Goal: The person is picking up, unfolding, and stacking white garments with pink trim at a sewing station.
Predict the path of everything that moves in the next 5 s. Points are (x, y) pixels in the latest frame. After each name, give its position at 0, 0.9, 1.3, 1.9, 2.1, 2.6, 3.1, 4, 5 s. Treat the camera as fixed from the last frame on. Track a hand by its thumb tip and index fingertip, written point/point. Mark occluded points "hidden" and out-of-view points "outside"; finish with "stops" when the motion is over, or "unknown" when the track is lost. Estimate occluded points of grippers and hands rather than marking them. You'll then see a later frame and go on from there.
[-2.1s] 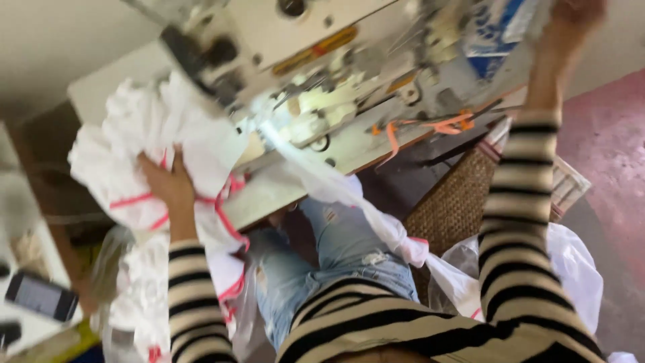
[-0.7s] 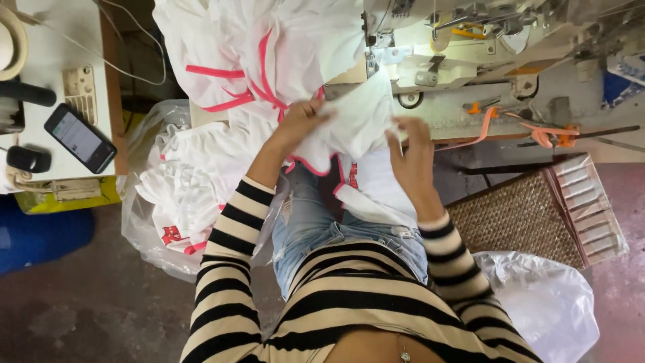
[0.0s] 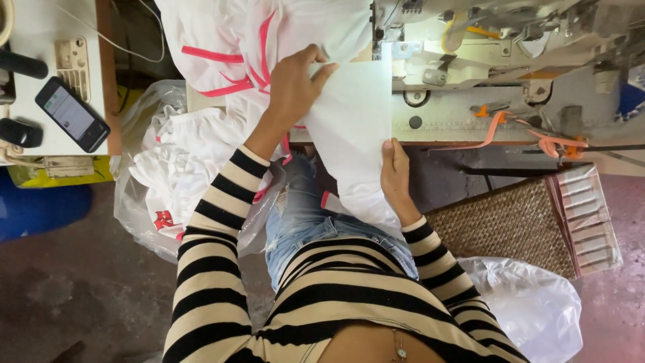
white garment with pink trim: (351, 131) (341, 108) (344, 94) (338, 95) (337, 88) (333, 76) (331, 85) (320, 26) (309, 14)
white garment with pink trim: hidden hidden hidden hidden hidden hidden (428, 204) (428, 204) (429, 145)
right hand: (388, 142)/(389, 160) (380, 120)/(378, 135) (383, 102)/(375, 118) (385, 121)/(376, 137) (382, 129)/(378, 147) (383, 89)/(376, 106) (385, 126)/(371, 139) (385, 111)/(378, 128) (389, 181)/(395, 164)

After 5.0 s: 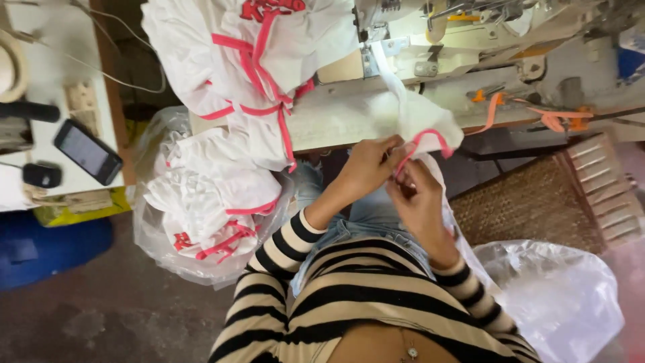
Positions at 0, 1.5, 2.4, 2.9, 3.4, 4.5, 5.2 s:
white garment with pink trim: (423, 136) (356, 147) (344, 116) (337, 103) (331, 97) (317, 95) (310, 92)
left hand: (403, 154)/(399, 147) (303, 70)/(300, 81) (311, 58)/(298, 64) unknown
right hand: (394, 177)/(397, 160) (398, 108)/(395, 110) (384, 138)/(387, 155) (379, 127)/(380, 146) (378, 98)/(369, 107) (379, 103)/(375, 122) (390, 162)/(383, 185)

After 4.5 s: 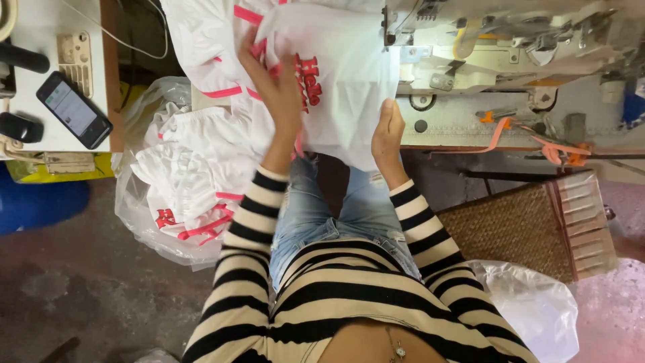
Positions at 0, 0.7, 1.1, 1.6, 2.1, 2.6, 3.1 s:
white garment with pink trim: (341, 86) (332, 81) (333, 47) (336, 41) (341, 44) stops
white garment with pink trim: hidden (434, 249) (412, 215) (386, 175) (425, 177) (354, 136) (355, 132)
left hand: (295, 54)/(261, 37) (280, 76)/(278, 84) (279, 11)/(276, 21) (281, 6)/outside (400, 140)/(393, 116) (319, 83)/(303, 90) (318, 56)/(308, 64)
right hand: (390, 103)/(383, 122) (392, 165)/(381, 187) (389, 135)/(377, 153) (398, 106)/(381, 112) (425, 209)/(433, 215) (399, 150)/(405, 132) (410, 132)/(397, 131)

